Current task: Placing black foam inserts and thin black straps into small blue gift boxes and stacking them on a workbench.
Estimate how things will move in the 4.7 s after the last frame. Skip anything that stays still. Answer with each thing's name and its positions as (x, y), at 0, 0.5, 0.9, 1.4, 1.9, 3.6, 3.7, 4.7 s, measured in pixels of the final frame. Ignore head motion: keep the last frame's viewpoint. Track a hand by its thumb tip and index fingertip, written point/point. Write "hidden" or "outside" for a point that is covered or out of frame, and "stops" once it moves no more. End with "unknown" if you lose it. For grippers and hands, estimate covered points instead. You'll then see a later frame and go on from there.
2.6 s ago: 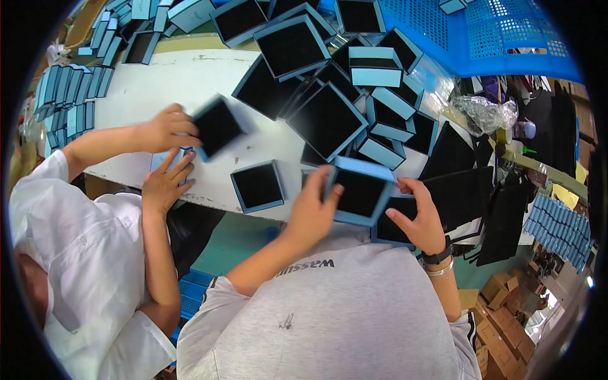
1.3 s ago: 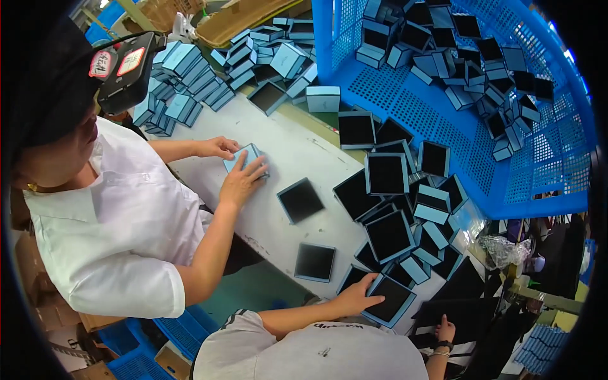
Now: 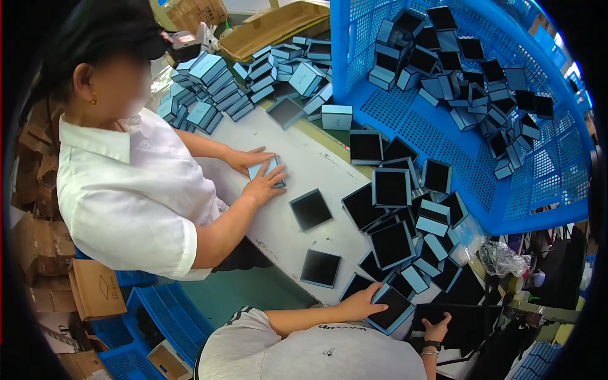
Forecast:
small blue gift box: (389, 309) (391, 313) (390, 317) (408, 314) (437, 323) (431, 331) stops
black foam insert: (437, 321) (429, 324) (452, 318) (468, 330) (436, 357) (430, 349) (431, 350) (445, 346)
left hand: (386, 307)/(384, 285) (387, 312)/(385, 289) (387, 315)/(389, 294) (402, 314)/(408, 283) (433, 329)/(435, 308) (421, 337)/(429, 322) (420, 340)/(428, 322) (417, 336)/(426, 315)
right hand: (424, 321)/(442, 316) (423, 319)/(436, 310) (452, 317)/(462, 313) (466, 326)/(482, 317) (434, 347)/(448, 332) (431, 347)/(446, 331) (431, 347)/(446, 332) (446, 346)/(459, 331)

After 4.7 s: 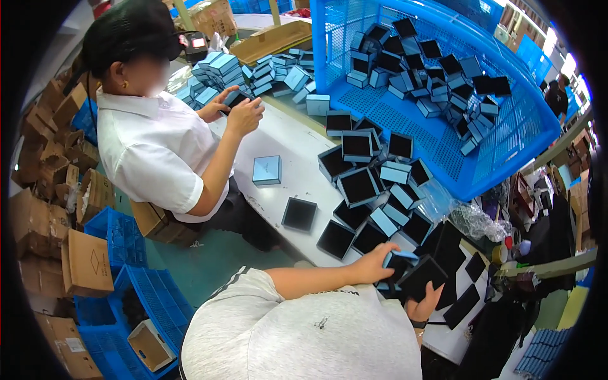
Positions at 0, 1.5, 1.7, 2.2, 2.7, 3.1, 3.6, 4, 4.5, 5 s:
small blue gift box: (401, 264) (385, 256) (378, 251) (367, 271) (372, 261) (348, 251) (294, 180) (303, 174) stops
black foam insert: (423, 278) (388, 254) (380, 249) (366, 274) (370, 265) (350, 251) (295, 180) (303, 173) stops
small blue gift box: hidden hidden hidden hidden hidden hidden (469, 143) (469, 143) (479, 136) (415, 178)
left hand: (392, 270)/(397, 248) (385, 235)/(384, 233) (380, 231)/(379, 228) (372, 257)/(371, 249) (374, 248)/(379, 242) (340, 239)/(344, 228) (280, 184)/(282, 185) (426, 187)/(434, 190) (440, 138)/(458, 124) (392, 187)/(382, 169)
right hand: (426, 283)/(437, 268) (402, 277)/(408, 253) (403, 282)/(410, 261) (387, 268)/(388, 262) (386, 255)/(389, 249) (410, 255)/(418, 245) (429, 276)/(438, 267) (468, 186)/(473, 178) (462, 146)/(467, 143) (417, 216)/(414, 210)

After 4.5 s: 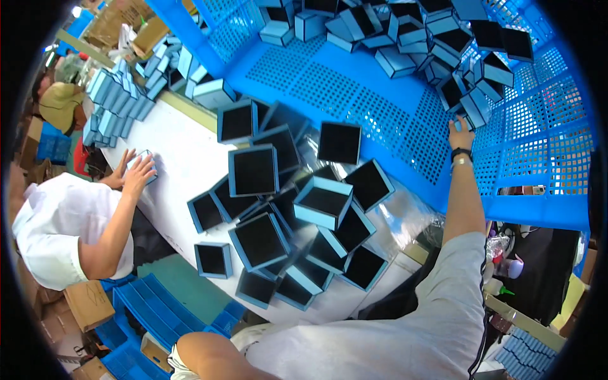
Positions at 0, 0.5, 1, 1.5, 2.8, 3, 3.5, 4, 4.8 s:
small blue gift box: (474, 109) (322, 280) (253, 315) (256, 312) (295, 325) (299, 329) (300, 322) (312, 337) (354, 329)
black foam insert: hidden hidden (438, 273) (435, 255) (319, 339) (323, 334) (293, 345) (304, 350) (351, 332)
thin black foam strap: hidden hidden hidden hidden (362, 280) (357, 272) (282, 307) (301, 305) (320, 288)
left hand: outside (264, 323)/(264, 262) (243, 320)/(245, 297) (248, 323)/(246, 300) (283, 326)/(290, 321) (281, 331)/(286, 324) (269, 319)/(278, 314) (294, 348)/(294, 326) (304, 341)/(307, 318)
right hand: (448, 120)/(455, 114) (335, 312)/(327, 310) (380, 290)/(390, 282) (421, 256)/(446, 259) (325, 339)/(345, 319) (342, 333)/(364, 318) (292, 364)/(306, 364) (310, 353)/(335, 336) (359, 337)/(371, 325)

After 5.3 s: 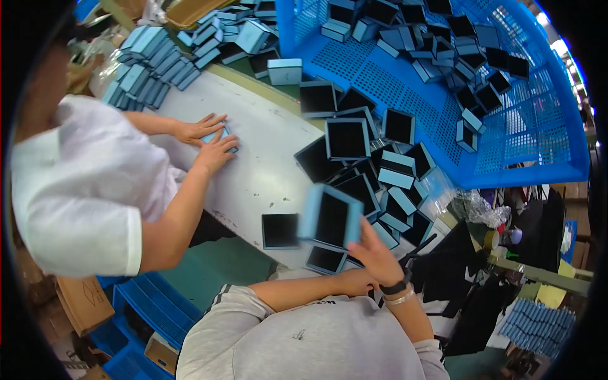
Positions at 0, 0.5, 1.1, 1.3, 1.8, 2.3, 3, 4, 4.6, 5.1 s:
small blue gift box: (331, 218) (257, 185) stops
black foam insert: (333, 219) (256, 186) stops
thin black foam strap: (410, 255) (371, 258) (348, 222) (327, 213) (410, 246) (406, 203) (416, 263) hidden hidden hidden
left hand: (371, 290)/(376, 286) (356, 253)/(362, 248) (306, 189)/(304, 166) (295, 174)/(293, 161) (348, 236)/(348, 225) (393, 226)/(389, 216) (392, 253)/(394, 250) (263, 275)/(261, 271) (191, 294)/(192, 292) (215, 291)/(213, 291)
right hand: (353, 246)/(358, 220) (367, 285)/(375, 254) (390, 271)/(387, 260) (399, 274)/(395, 263) (474, 267)/(470, 256) (390, 281)/(389, 275) (396, 278)/(402, 271) outside (371, 281)/(377, 280) (330, 246)/(333, 243)

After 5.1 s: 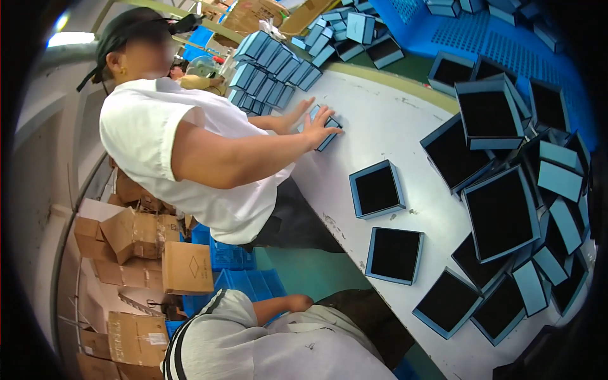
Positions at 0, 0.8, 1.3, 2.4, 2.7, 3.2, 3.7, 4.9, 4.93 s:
stack of black foam inserts: (511, 379) (511, 379) (511, 379) hidden outside hidden hidden hidden hidden
left hand: (311, 308)/(310, 308) (361, 295)/(366, 290) (388, 280)/(400, 264) (506, 356)/(512, 339) (502, 344)/(512, 324) (473, 351)/(486, 339) (538, 342)/(541, 306) (478, 305)/(484, 297) (478, 304)/(484, 296)

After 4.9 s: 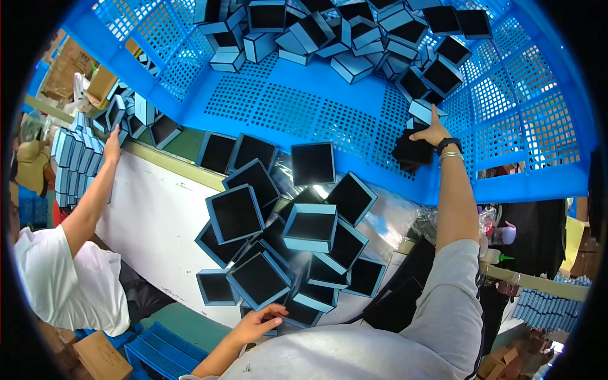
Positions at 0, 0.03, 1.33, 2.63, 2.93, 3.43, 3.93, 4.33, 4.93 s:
stack of black foam inserts: (413, 151) (414, 150) (338, 362) (312, 347) (323, 351) (330, 347) (333, 345) (301, 334) (341, 322)
small blue gift box: (419, 123) (420, 122) (315, 350) (237, 311) (245, 313) (249, 321) (236, 313) (229, 304) (229, 302)
small blue gift box: (425, 110) (425, 110) (332, 365) (267, 336) stops
left hand: (280, 321)/(285, 312) (280, 320)/(285, 311) (290, 329)/(294, 317) (248, 325)/(229, 294) (247, 324)/(228, 289) (244, 322)/(238, 298) (227, 329)/(225, 313) (243, 333)/(242, 320) (261, 320)/(259, 311)
right hand: (410, 138)/(431, 102) (411, 138)/(430, 104) (338, 368)/(342, 358) (314, 355)/(307, 340) (323, 356)/(328, 336) (332, 342)/(339, 329) (341, 341)/(346, 327) (312, 333)/(320, 322) (351, 327)/(357, 315)

